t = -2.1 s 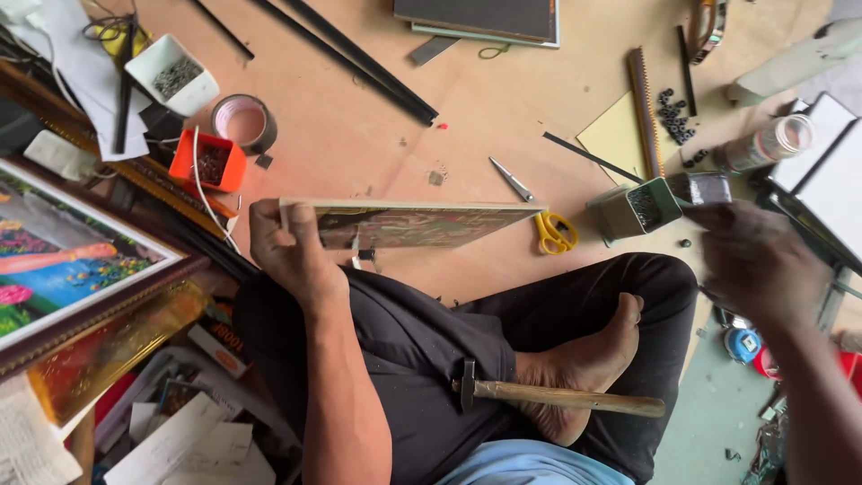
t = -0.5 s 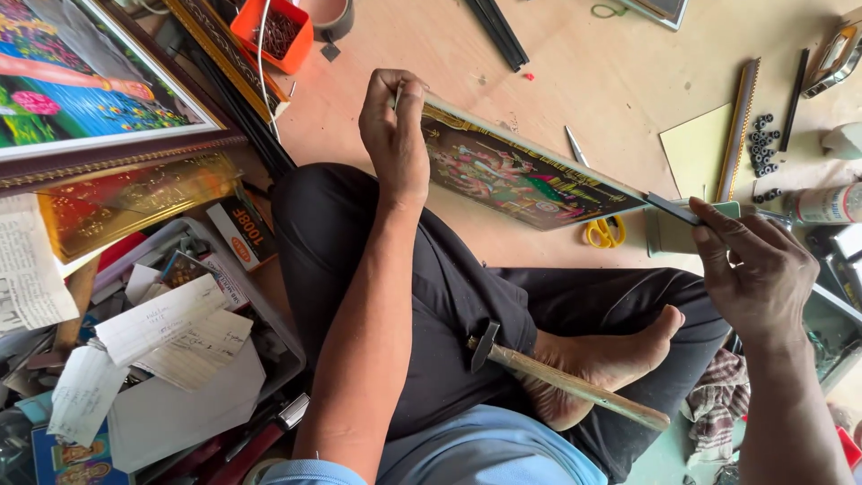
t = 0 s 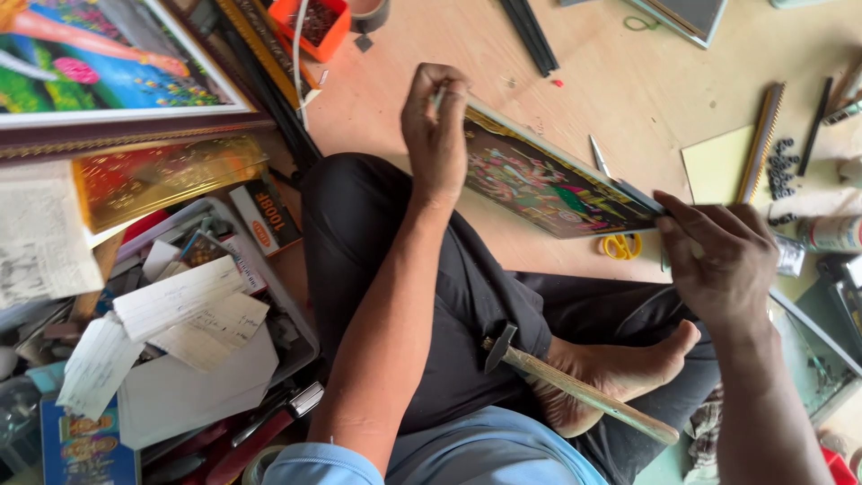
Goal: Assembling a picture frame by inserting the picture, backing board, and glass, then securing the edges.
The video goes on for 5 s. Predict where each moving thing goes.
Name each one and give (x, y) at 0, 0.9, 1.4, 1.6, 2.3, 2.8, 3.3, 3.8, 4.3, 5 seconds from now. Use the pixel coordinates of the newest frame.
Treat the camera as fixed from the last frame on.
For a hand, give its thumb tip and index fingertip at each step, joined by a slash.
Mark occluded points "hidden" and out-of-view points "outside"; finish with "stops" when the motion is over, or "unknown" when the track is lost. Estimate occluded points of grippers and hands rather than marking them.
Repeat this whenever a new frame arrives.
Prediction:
colourful picture panel with backing board: (545, 182) (497, 186) (489, 190) (489, 187) (488, 184) (487, 186) (508, 171) (523, 148) (527, 147) (510, 139)
long black edging strip: (774, 294) (578, 220) (570, 227) (564, 223) (544, 216) (539, 216) (600, 227) (774, 194) (819, 189) outside
left hand: (457, 83)/(463, 87) (475, 94)/(458, 73) (460, 91)/(458, 81) (443, 83)/(462, 80) (467, 85)/(466, 84) (454, 81)/(466, 81) (438, 77)/(455, 87) (393, 77)/(413, 80) (398, 73)/(413, 74) (656, 160)/(681, 144)
right hand: (664, 213)/(661, 198) (491, 126)/(491, 106) (489, 129)/(490, 109) (491, 128)/(493, 109) (487, 122)/(492, 107) (492, 123)/(496, 107) (573, 167)/(570, 147) (618, 164)/(623, 158) (642, 172)/(643, 166) (680, 205)/(695, 191)

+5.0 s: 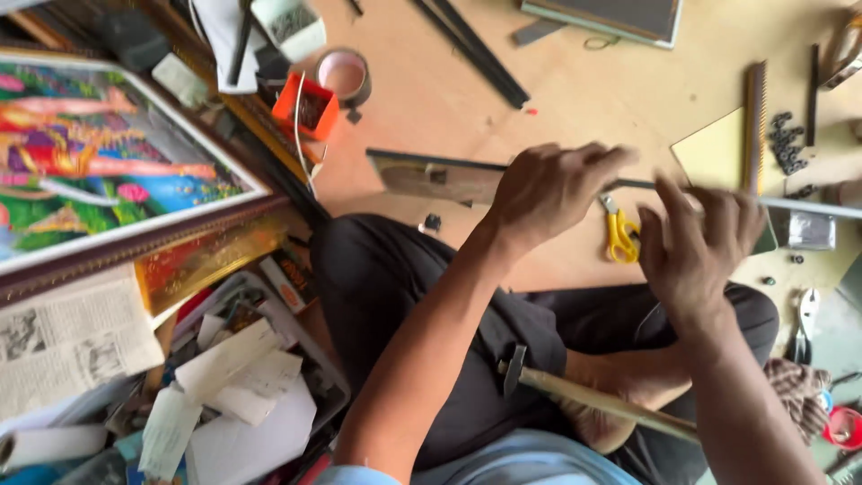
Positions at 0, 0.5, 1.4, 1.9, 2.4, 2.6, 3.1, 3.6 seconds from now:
colourful picture panel with backing board: (478, 182) (483, 182) (471, 180) (466, 184) (466, 179) (467, 180) (453, 177) (459, 188)
long black edging strip: (727, 197) (733, 191) (701, 189) (686, 186) (608, 203) stops
yellow-handled scissors: (616, 222) (624, 234) (772, 284) (615, 250) (614, 242) (638, 223) (623, 244) (623, 244)
left hand: (613, 175)/(633, 157) (624, 188)/(626, 175) (615, 183)/(613, 173) (621, 174)/(610, 166) (621, 180)/(608, 174) (614, 175)/(615, 165) (588, 150)/(615, 91) (588, 177)/(610, 120)
right hand: (647, 211)/(658, 196) (633, 261)/(647, 251) (758, 312)/(740, 299) (605, 299)/(590, 267) (600, 291)/(591, 274) (626, 272)/(619, 254) (647, 235)/(658, 235) (602, 194)/(599, 184)

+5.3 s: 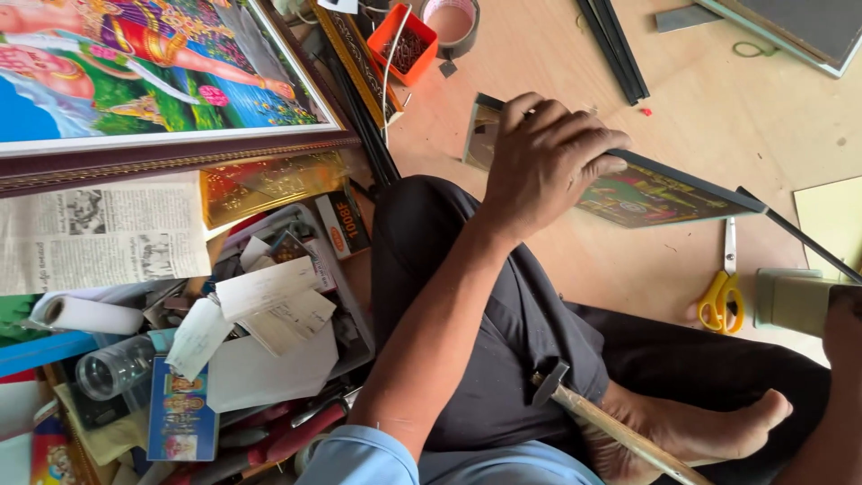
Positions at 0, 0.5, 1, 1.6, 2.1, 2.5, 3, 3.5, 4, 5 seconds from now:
colourful picture panel with backing board: (620, 186) (617, 180) (640, 189) (610, 186) (600, 184) (593, 190) (615, 185) (624, 187) (621, 193) (607, 195)
wooden-handled hammer: (620, 431) (620, 431) (620, 431) (620, 431) (620, 431) (620, 431) (620, 431) (618, 398) (721, 315) (748, 216)
left hand: (624, 166)/(619, 140) (607, 155)/(614, 140) (627, 167)/(630, 159) (608, 161)/(616, 151) (606, 157)/(612, 148) (610, 160)/(610, 158) (613, 157)/(612, 163) (616, 161)/(614, 164) (615, 162)/(610, 165) (605, 166)/(601, 155)
right hand: (842, 301)/(823, 300) outside (834, 268)/(827, 274) (645, 163)/(650, 159) (616, 153)/(630, 153) (613, 163)/(613, 147) (630, 227)/(650, 185) (627, 423)/(630, 385) (725, 328)/(722, 286) (798, 276)/(812, 237)

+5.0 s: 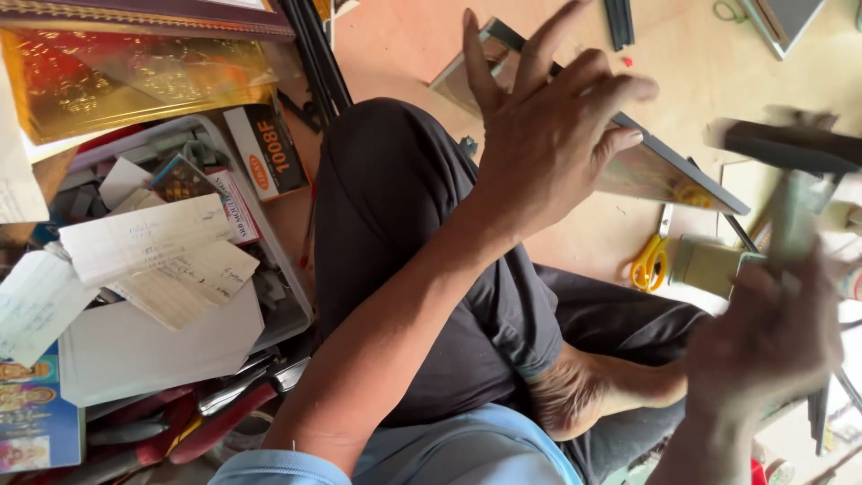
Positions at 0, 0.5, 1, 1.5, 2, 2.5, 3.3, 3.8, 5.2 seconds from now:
colourful picture panel with backing board: (630, 168) (629, 163) (639, 171) (647, 174) (589, 142) (703, 143) (711, 154) (706, 163) (643, 156)
long black edging strip: (748, 240) (748, 240) (748, 240) (748, 240) (748, 240) (748, 240) outside outside outside
wooden-handled hammer: (792, 229) (820, 229) (835, 284) (554, 352) (558, 354) (553, 372) stops
left hand: (638, 130)/(640, 115) (639, 116)/(640, 118) (639, 130)/(640, 122) (650, 144)/(638, 118) (643, 148)/(641, 160) (631, 82)/(609, 82) (658, 90)/(636, 80) (653, 83)/(608, 95) (686, 85)/(704, 57)
right hand: (782, 290)/(809, 253) (752, 275)/(767, 267) (730, 307)/(732, 287) (549, 366)/(566, 340) (588, 342)/(602, 318) (698, 256)/(701, 260) (828, 242)/(828, 227) (842, 272)/(861, 248) (677, 104)/(692, 83)

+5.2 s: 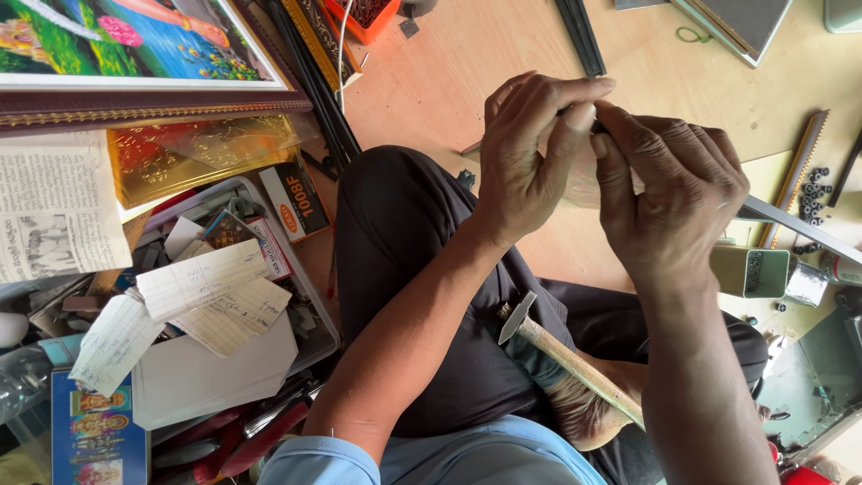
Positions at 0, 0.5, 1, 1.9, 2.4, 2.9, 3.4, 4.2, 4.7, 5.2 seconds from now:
colourful picture panel with backing board: (582, 175) (640, 178) (637, 182) (565, 157) (578, 156) (596, 153) (583, 157) (589, 160) (578, 155) (565, 147)
long black edging strip: (781, 218) (805, 207) (815, 226) outside outside outside outside outside outside hidden
yellow-handled scissors: (664, 252) (664, 252) (664, 252) (664, 252) (664, 252) (664, 252) (654, 258) (675, 334) (703, 266) (698, 249)
left hand: (594, 120)/(606, 97) (589, 104)/(606, 97) (608, 126)/(583, 100) (781, 197)/(841, 179) (759, 215)/(765, 198) (771, 214)/(780, 194) (757, 209)/(764, 194) (792, 213)/(787, 192) (783, 213)/(778, 194) (752, 200)/(771, 186)
right hand: (594, 133)/(602, 116) (766, 215)/(760, 197) (762, 221)/(757, 209) (750, 210)/(743, 202) (764, 286)/(779, 279) (680, 275)/(686, 275) (644, 282)/(653, 276) (689, 399)/(634, 337) (655, 326)/(656, 270) (660, 281)/(665, 259)

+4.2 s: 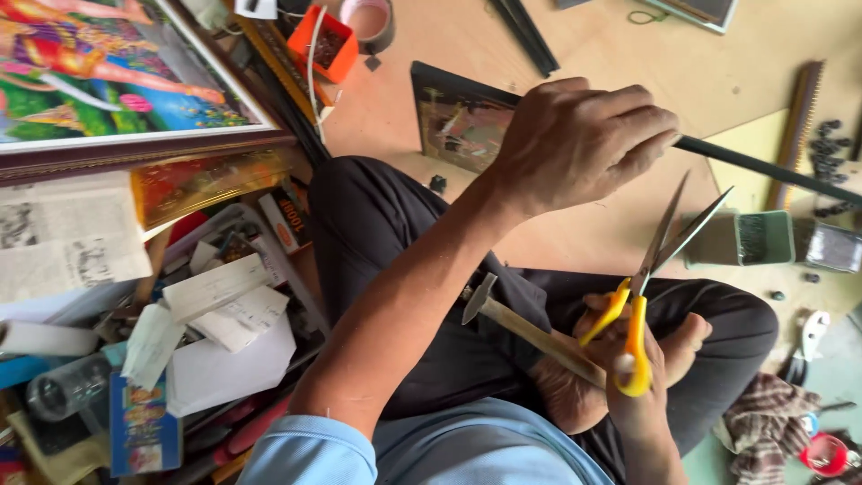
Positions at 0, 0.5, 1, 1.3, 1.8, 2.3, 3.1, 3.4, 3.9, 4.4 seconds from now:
colourful picture panel with backing board: (488, 131) (482, 130) (477, 126) (476, 124) (481, 129) (479, 139) (547, 145) (551, 147) (569, 152) (560, 151)
yellow-handled scissors: (637, 287) (636, 212) (651, 203) (651, 200) (632, 218) stops
left hand: (671, 141)/(665, 124) (663, 143)/(661, 127) (645, 139)/(659, 122) (646, 143)/(663, 105) (618, 119)/(681, 54) (624, 132)/(641, 107) (547, 129)/(529, 101) (554, 130)/(542, 101) (561, 129)/(552, 104) (561, 125)/(553, 102)
right hand: (645, 344)/(606, 299) (597, 276)/(602, 226) (621, 239)/(628, 219) (662, 223)/(673, 224) (674, 174)/(684, 160) (625, 156)/(636, 153) (655, 145)/(662, 141) (792, 193)/(780, 195) (752, 254)/(757, 249) (757, 257)/(760, 252)

